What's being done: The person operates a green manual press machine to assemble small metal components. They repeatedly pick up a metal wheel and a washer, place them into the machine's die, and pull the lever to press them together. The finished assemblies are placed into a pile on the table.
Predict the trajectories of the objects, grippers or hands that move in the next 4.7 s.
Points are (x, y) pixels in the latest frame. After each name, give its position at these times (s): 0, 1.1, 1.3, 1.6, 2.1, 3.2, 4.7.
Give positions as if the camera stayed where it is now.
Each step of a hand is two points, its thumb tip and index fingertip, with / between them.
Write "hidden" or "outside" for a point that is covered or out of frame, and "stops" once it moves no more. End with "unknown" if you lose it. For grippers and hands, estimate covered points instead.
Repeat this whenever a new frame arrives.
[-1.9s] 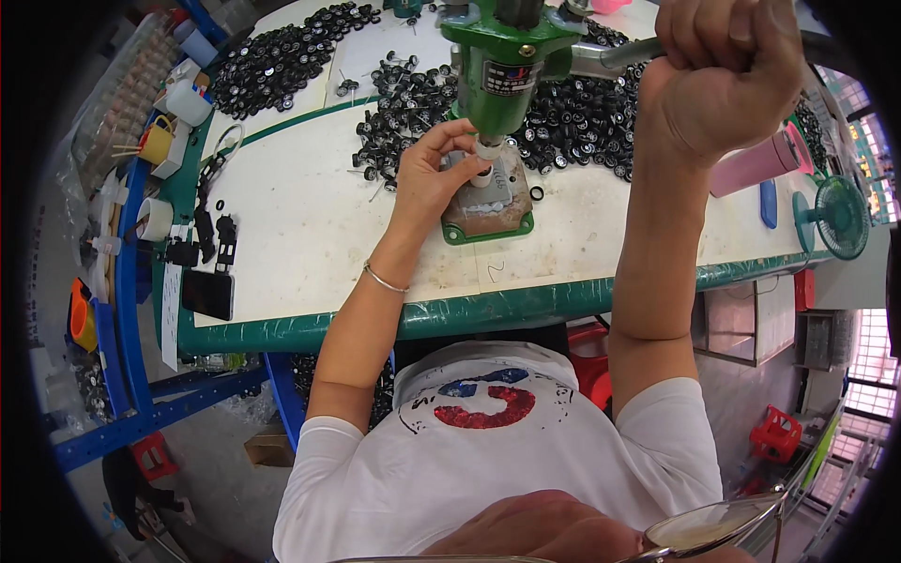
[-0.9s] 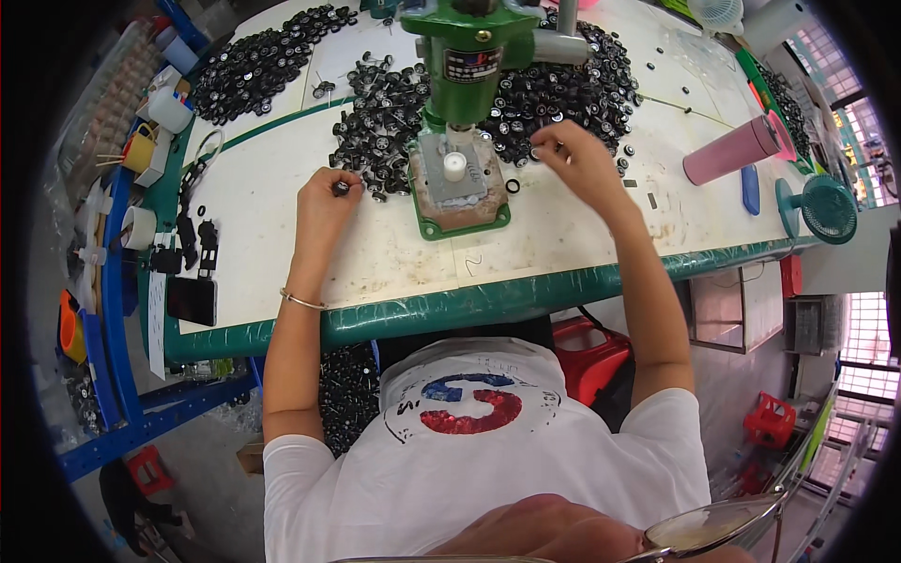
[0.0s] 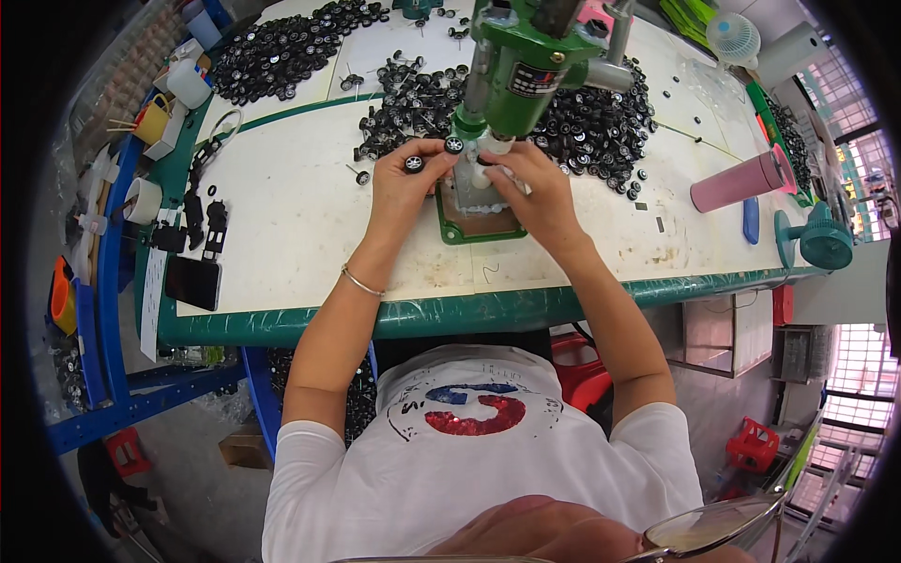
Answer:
metal press lever: (621, 28) (621, 28) outside (625, 34) (657, 64) (622, 20) (622, 20)
black wheel and axle assembly: (414, 163) (455, 155) (449, 156) (454, 157) (449, 161) (358, 146) (449, 161)
black wheel with axle: (453, 144) (492, 154) (485, 155) (492, 157) (487, 160) hidden (476, 153)
left hand: (453, 156)/(451, 150) (496, 159)/(495, 149) (496, 159)/(495, 150) (493, 159)/(493, 151) (489, 164)/(490, 154) (389, 146)/(390, 137) (495, 163)/(492, 153)
right hand: (498, 172)/(494, 156) (630, 37)/(604, 21) outside unknown

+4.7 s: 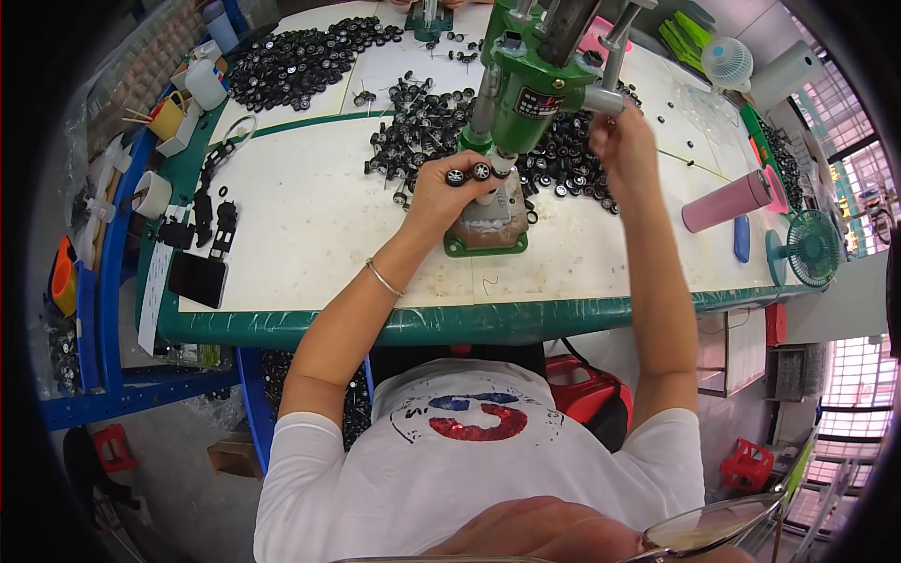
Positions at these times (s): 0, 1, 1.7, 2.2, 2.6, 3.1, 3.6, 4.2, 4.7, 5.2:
metal press lever: (618, 42) (633, 81) (614, 36) (616, 53) (616, 53) (616, 53) (616, 53) (619, 58) (612, 70) (619, 76)
black wheel and axle assembly: (455, 177) (450, 177) (413, 156) (368, 196) (375, 172) (410, 169) (447, 159) (450, 162) (446, 167) (447, 169)
black wheel with axle: (480, 172) (470, 170) (428, 147) (384, 191) (409, 178) (447, 161) (480, 151) (482, 156) (479, 160) (478, 162)
black wheel with axle: hidden hidden hidden (408, 212) (425, 164) (467, 169) (496, 168) (495, 172) stops
small black wheel: hidden hidden hidden (564, 193) (540, 180) (487, 184) (488, 187) stops
left hand: (497, 181)/(495, 172) (493, 185)/(489, 174) (450, 152)/(449, 146) (399, 200)/(398, 189) (425, 174)/(431, 161) (463, 183)/(457, 181) (498, 174)/(495, 166) (496, 178)/(483, 180) stops
right hand: (610, 93)/(591, 89) (761, 35)/(738, 77) outside (558, 197)/(560, 185) (545, 175)/(540, 168) (493, 173)/(489, 173) (632, 52)/(609, 52) outside outside/(690, 8) (735, 18)/(705, 31)

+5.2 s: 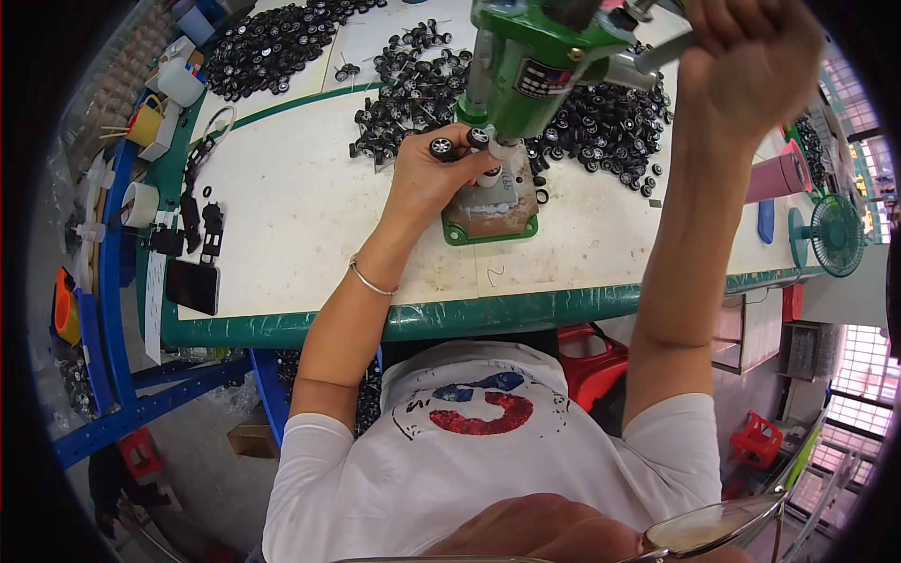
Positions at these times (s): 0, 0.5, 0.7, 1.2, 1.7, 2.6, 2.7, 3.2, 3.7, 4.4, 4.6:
metal press lever: (673, 49) (683, 66) (673, 4) (647, 4) (647, 4) (647, 4) (647, 4) (647, 4) outside (681, 42) (710, 79)
black wheel and axle assembly: (441, 148) (462, 142) (450, 136) (327, 144) (334, 148) (369, 156) (376, 158) (401, 165) (426, 155) stops
black wheel with axle: (477, 138) (484, 134) (439, 133) (345, 139) (347, 143) (385, 147) (392, 147) (420, 152) (442, 139) (450, 140) (448, 145)
black wheel with axle: (496, 155) hidden hidden hidden hidden hidden hidden (441, 157) (466, 144) (475, 144) (472, 149)
small black wheel: hidden hidden hidden hidden (549, 160) (504, 163) (497, 164) (490, 161) (482, 171) (492, 169) (491, 170)
left hand: (494, 159)/(487, 158) (510, 162)/(496, 154) (497, 152)/(485, 144) (376, 140)/(365, 149) (369, 146)/(362, 142) (383, 157)/(370, 160) (385, 157)/(371, 154) (463, 171)/(457, 160) (497, 157)/(494, 146) (496, 160)/(494, 147) (494, 164)/(491, 150)

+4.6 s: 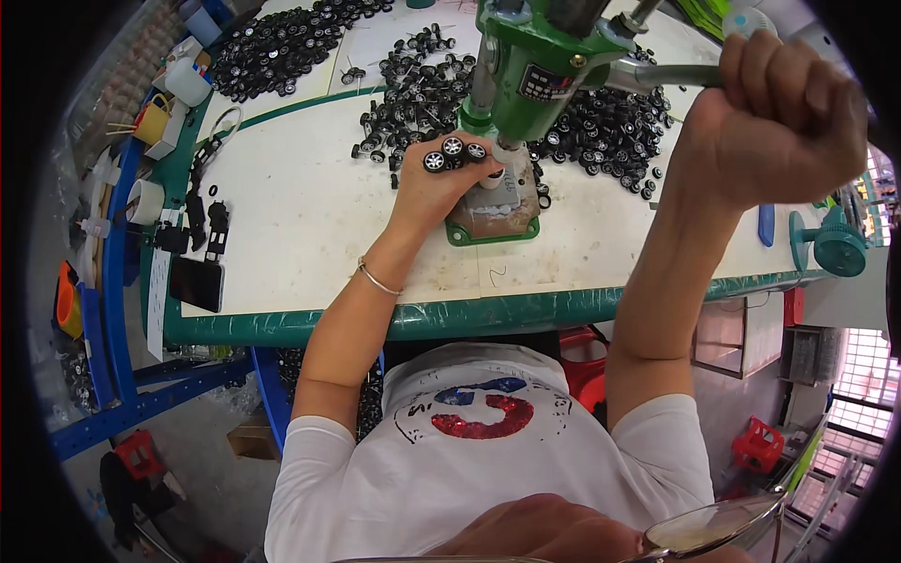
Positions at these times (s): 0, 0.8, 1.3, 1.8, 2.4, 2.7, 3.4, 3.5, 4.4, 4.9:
metal press lever: (697, 75) outside outside stops
black wheel and axle assembly: (434, 160) (328, 166) (333, 206) hidden hidden hidden hidden hidden hidden hidden
black wheel with axle: (452, 146) (340, 158) (345, 198) hidden hidden hidden hidden hidden hidden hidden
black wheel with axle: hidden hidden hidden hidden (377, 179) (346, 205) (423, 131) (420, 129) (496, 153) (503, 146)
small black wheel: hidden hidden hidden hidden hidden hidden (550, 146) (526, 152) (493, 171) (496, 168)
left hand: (497, 166)/(494, 152) (383, 153)/(367, 170) (383, 209)/(367, 217) (279, 376)/(261, 355) (389, 193)/(385, 176) (370, 203)/(363, 201) (420, 145)/(419, 136) (421, 144)/(419, 136) (489, 166)/(486, 153) (506, 151)/(504, 141)

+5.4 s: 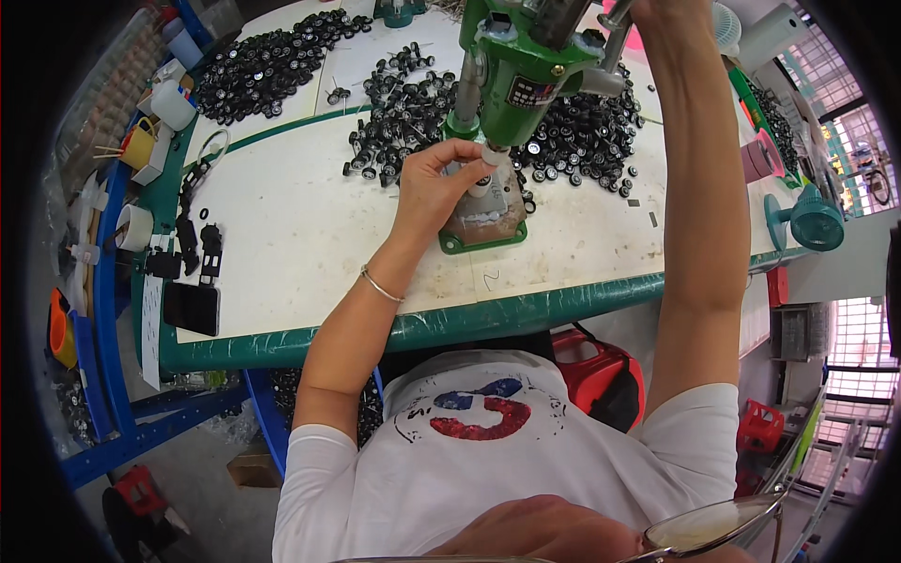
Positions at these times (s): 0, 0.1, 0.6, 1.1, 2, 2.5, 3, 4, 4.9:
metal press lever: (621, 28) (626, 34) (667, 78) (623, 37) (617, 35) (617, 35) (617, 35) (617, 35) (622, 11)
black wheel with axle: (487, 163) (487, 163) (481, 171) (462, 143) (383, 214) (354, 195) (320, 187) (409, 177) (446, 155)
black wheel with axle: hidden hidden hidden hidden (414, 204) (390, 198) (356, 167) (456, 170) (490, 158)
small black wheel: hidden hidden hidden hidden (570, 176) (581, 181) (554, 167) (479, 173) (484, 179)
left hand: (491, 165)/(489, 155) (488, 165)/(487, 155) (482, 172)/(479, 157) (461, 157)/(460, 143) (410, 222)/(404, 205) (390, 204)/(379, 196) (365, 187)/(361, 157) (454, 185)/(453, 153) (494, 167)/(485, 134)

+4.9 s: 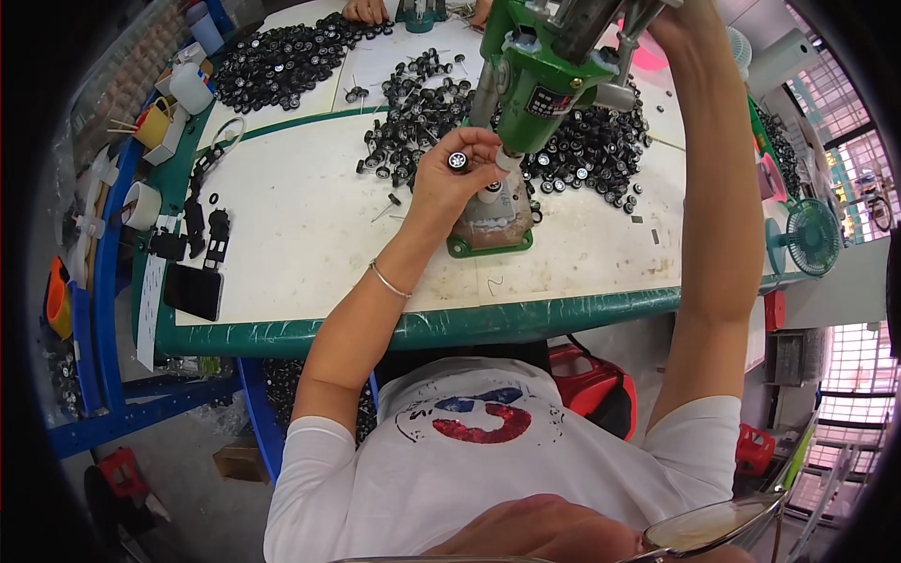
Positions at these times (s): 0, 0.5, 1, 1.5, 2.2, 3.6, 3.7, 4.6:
metal press lever: (633, 31) (626, 59) (656, 85) (650, 63) (620, 44) stops
black wheel with axle: (458, 160) (448, 166) (450, 170) (471, 165) (363, 202) (427, 184) (433, 184) (454, 171)
black wheel with axle: hidden hidden hidden hidden (395, 203) (473, 165) (476, 165) (496, 168)
left hand: (503, 175)/(496, 142) (493, 175)/(485, 148) (495, 180)/(487, 148) (502, 177)/(503, 164) (387, 211)/(383, 205) (470, 181)/(468, 173) (475, 182)/(471, 174) (495, 170)/(496, 163)
right hand: outside outside (790, 51)/(758, 76) outside/(714, 18) (541, 207)/(541, 192) (489, 175)/(488, 168) (489, 172)/(485, 168) (497, 165)/(491, 172)

